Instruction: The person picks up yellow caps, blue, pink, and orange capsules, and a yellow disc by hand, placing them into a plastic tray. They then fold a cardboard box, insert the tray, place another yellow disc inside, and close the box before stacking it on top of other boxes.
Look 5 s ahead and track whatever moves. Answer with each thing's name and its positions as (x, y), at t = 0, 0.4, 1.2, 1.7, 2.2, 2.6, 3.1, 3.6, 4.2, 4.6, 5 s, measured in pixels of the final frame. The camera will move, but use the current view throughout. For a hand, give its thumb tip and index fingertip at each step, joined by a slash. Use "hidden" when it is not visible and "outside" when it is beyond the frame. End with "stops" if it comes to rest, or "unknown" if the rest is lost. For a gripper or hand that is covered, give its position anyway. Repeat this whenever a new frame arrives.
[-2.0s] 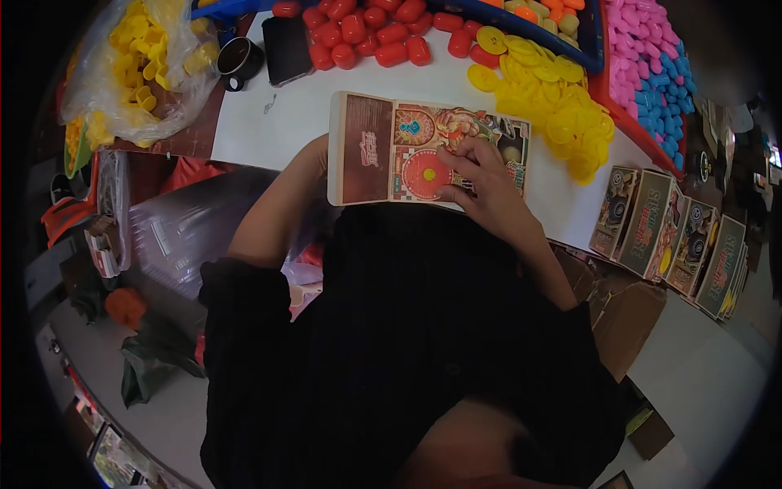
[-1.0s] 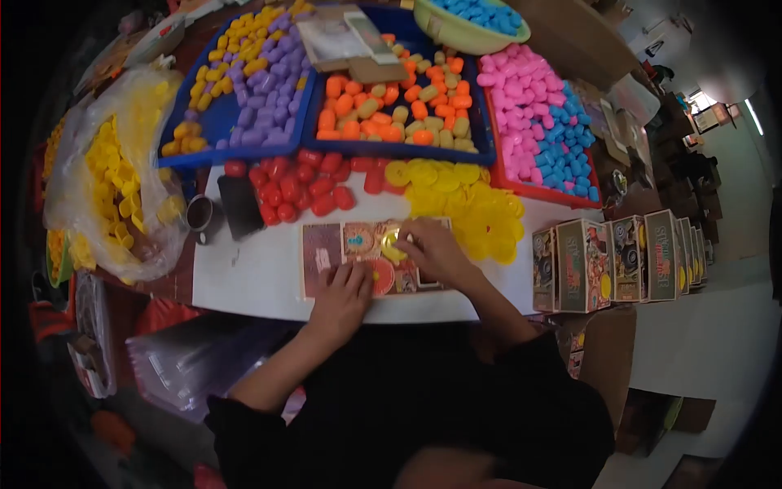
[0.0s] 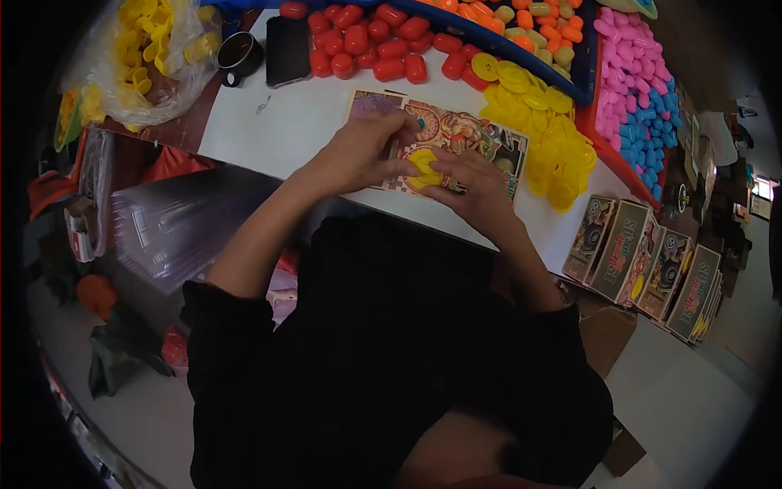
printed cardboard toy box: (437, 149) (435, 150) (485, 175) (510, 190) (515, 188) (480, 170) (683, 265) (664, 258) (661, 266) stops
yellow plastic disc: (423, 170) (421, 171) (517, 153) hidden hidden hidden (711, 265) (680, 247) stops
left hand: (410, 180)/(412, 136) (403, 166)/(397, 147) (470, 81)/(456, 15) (465, 179)/(496, 140) (479, 213)/(526, 162) (437, 192)/(454, 193) (228, 160)/(190, 144) (174, 274)/(155, 262) (165, 280)/(146, 274) (159, 287)/(145, 290) (74, 341)/(80, 334)
right hand: (430, 190)/(437, 163) (433, 191)/(433, 177) (527, 225)/(542, 200) (541, 210)/(569, 182) (491, 230)/(531, 165) (475, 219)/(525, 163) (653, 306)/(681, 307) (629, 284)/(652, 279) (604, 203)/(634, 193) (549, 191)/(572, 167) (536, 184)/(555, 161)

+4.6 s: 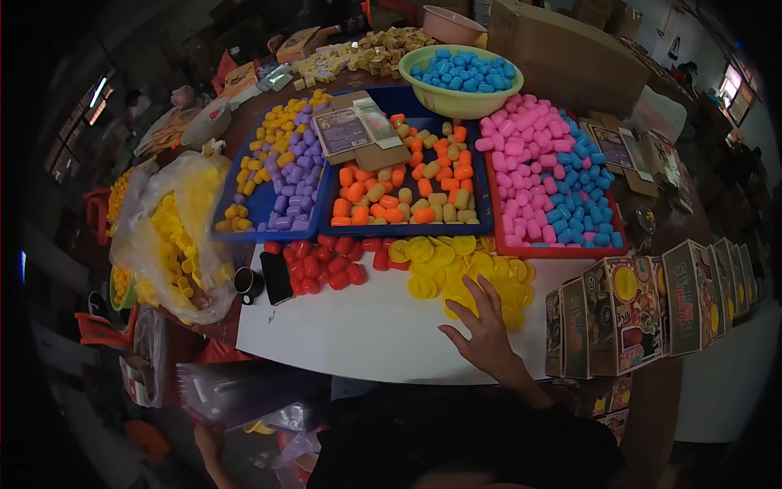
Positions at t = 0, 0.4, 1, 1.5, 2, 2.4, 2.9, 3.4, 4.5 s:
clear plastic tray: hidden hidden (381, 343) (378, 340) (381, 329) (372, 331) (378, 327) (380, 324) (377, 329)
yellow plastic cup-shaped cap: hidden hidden hidden hidden (312, 305) (347, 337) (357, 336) (354, 338) (354, 344)
left hand: (212, 423)/(202, 422) (143, 424)/(148, 424) (226, 280)/(212, 268) (193, 262)/(181, 258) (283, 286)/(293, 272) (346, 348)/(354, 334) (349, 332)/(347, 325) (348, 333)/(346, 324) (346, 335)/(346, 331)
right hand: (447, 328)/(453, 303) (438, 328)/(437, 306) (396, 376)/(382, 362) (391, 366)/(385, 354) (382, 367)/(389, 353) (373, 341)/(384, 332) (350, 278)/(346, 260) (473, 140)/(474, 135) (579, 141)/(581, 138)

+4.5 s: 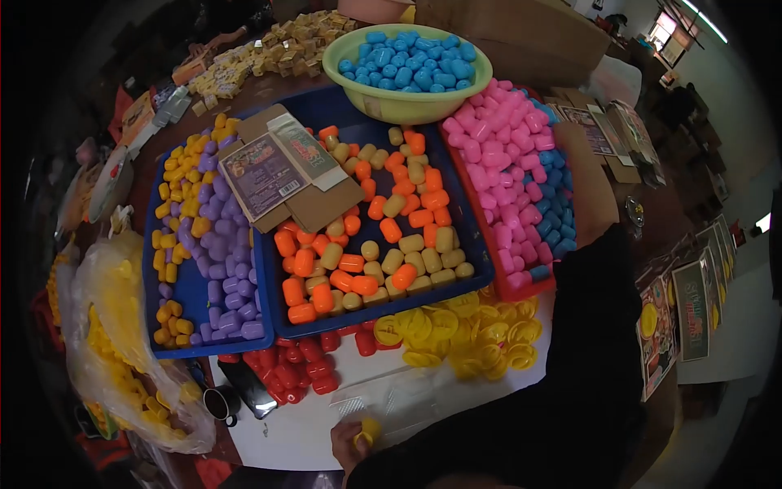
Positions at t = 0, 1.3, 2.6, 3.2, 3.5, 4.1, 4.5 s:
mustard yellow capsule: hidden hidden hidden (195, 266) (153, 277) (380, 411) (353, 432)
purple capsule: hidden hidden hidden hidden (166, 296) (244, 362) (349, 418)
orange capsule: hidden hidden hidden (389, 230) (388, 232) (422, 396) (373, 428)
tan capsule: hidden hidden hidden hidden hidden (446, 399) (437, 420)
left hand: (360, 434)/(357, 428) (363, 429)/(358, 422) (180, 282)/(157, 268) (196, 273)/(184, 267) (148, 284)/(159, 277) (379, 434)/(375, 416) (342, 410)/(351, 391)
right hand: (556, 131)/(556, 126) (401, 439)/(386, 430) (434, 419)/(416, 385) (390, 218)/(385, 195) (385, 229)/(385, 215) (425, 393)/(423, 366) (436, 430)/(423, 405)

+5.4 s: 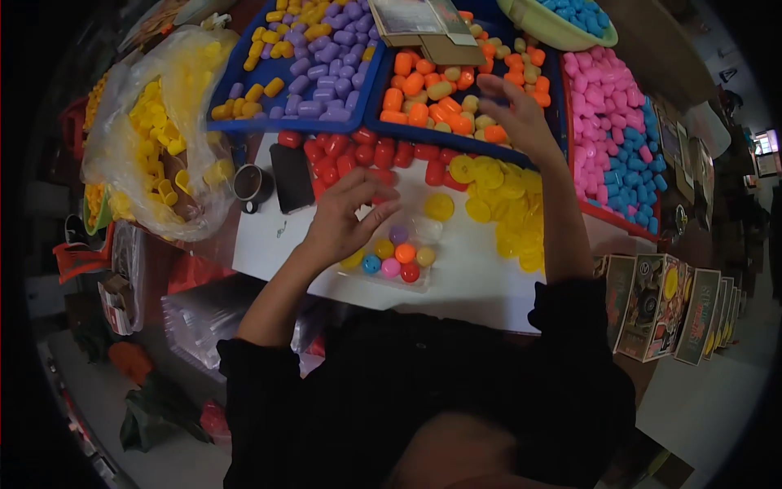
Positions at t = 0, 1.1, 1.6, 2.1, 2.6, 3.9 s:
printed cardboard toy box: (424, 24) (539, 216) (530, 259) (525, 265) (499, 272) (522, 329)
small yellow plastic disc: hidden hidden (531, 337) (531, 337) (532, 301) hidden
left hand: (395, 211)/(393, 201) (499, 269)/(520, 202) (510, 319)/(526, 255) (507, 315)/(512, 288) (487, 326)/(483, 313) (471, 338)/(487, 337)
right hand: (470, 112)/(479, 89) (570, 255)/(614, 218) (530, 320)/(560, 290) (548, 342)/(580, 256) (521, 302)/(538, 285) (487, 369)/(510, 327)

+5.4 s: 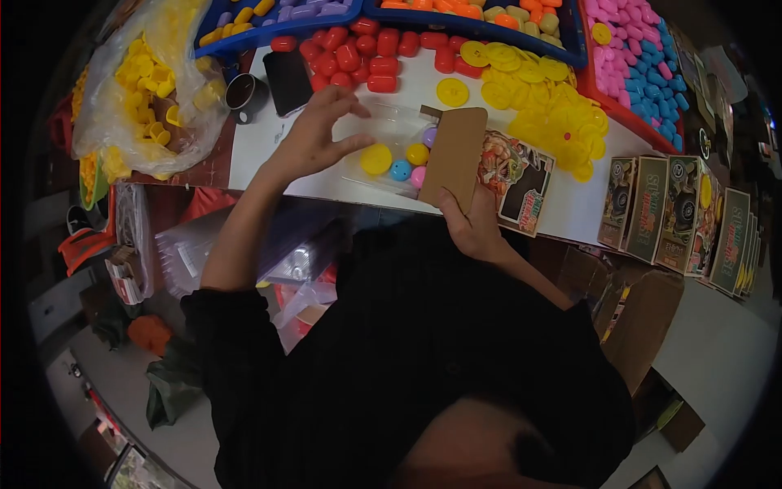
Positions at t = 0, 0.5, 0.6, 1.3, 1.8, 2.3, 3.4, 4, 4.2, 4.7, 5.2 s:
clear plastic tray: (397, 150) (398, 152) (404, 160) hidden hidden hidden hidden hidden hidden hidden (548, 170)
yellow plastic cup-shaped cap: (376, 159) (377, 163) (402, 175) hidden hidden hidden hidden hidden hidden hidden (571, 188)
printed cardboard toy box: hidden (496, 175) (497, 174) (465, 180) (471, 156) (470, 154) (472, 155) (473, 158) (471, 157) (495, 167) (535, 155)
yellow plastic disc: (452, 92) (452, 92) (452, 92) (452, 92) (494, 132) (493, 157) (475, 172) (464, 173) (467, 174) hidden hidden
left hand: (372, 150)/(367, 106) (365, 165)/(373, 161) (388, 175)/(397, 171) (361, 130)/(365, 112) (439, 197)/(461, 160) (442, 194)/(457, 160) (446, 189)/(452, 137) (444, 174)/(443, 150) (445, 167)/(449, 135) (436, 146)/(418, 82) (503, 119)/(504, 88)

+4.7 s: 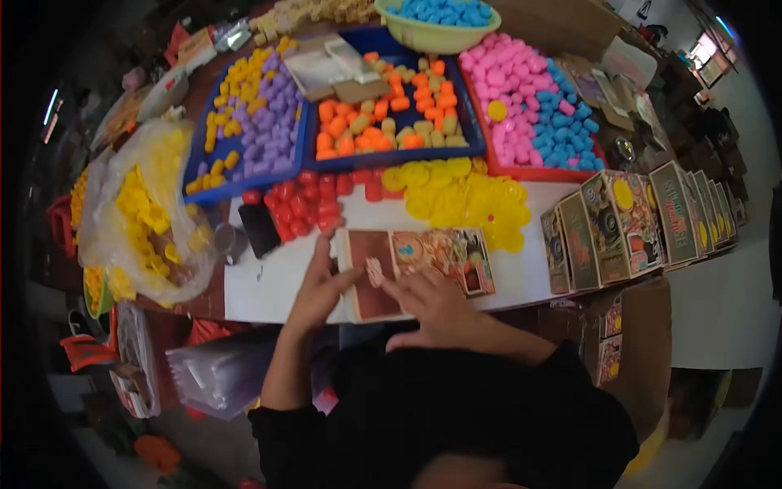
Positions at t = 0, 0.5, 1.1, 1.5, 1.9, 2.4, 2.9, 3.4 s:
printed cardboard toy box: (415, 269) (446, 248) (449, 243) (445, 235) (503, 220) (654, 212) stops
yellow plastic disc: hidden hidden hidden hidden (553, 198) (683, 231) stops
left hand: (361, 266)/(342, 222) (398, 234)/(403, 207) (445, 267)/(468, 221) (450, 265)/(464, 242) (420, 298)/(395, 284) (455, 325)/(467, 309) (438, 320)/(459, 296) (441, 317)/(458, 292)
right hand: (397, 319)/(391, 279) (489, 250)/(495, 218) (471, 277)/(475, 232) (465, 269)/(471, 214) (554, 268)/(566, 231) (616, 304)/(633, 295) (495, 278)/(501, 289) (487, 279)/(497, 287)

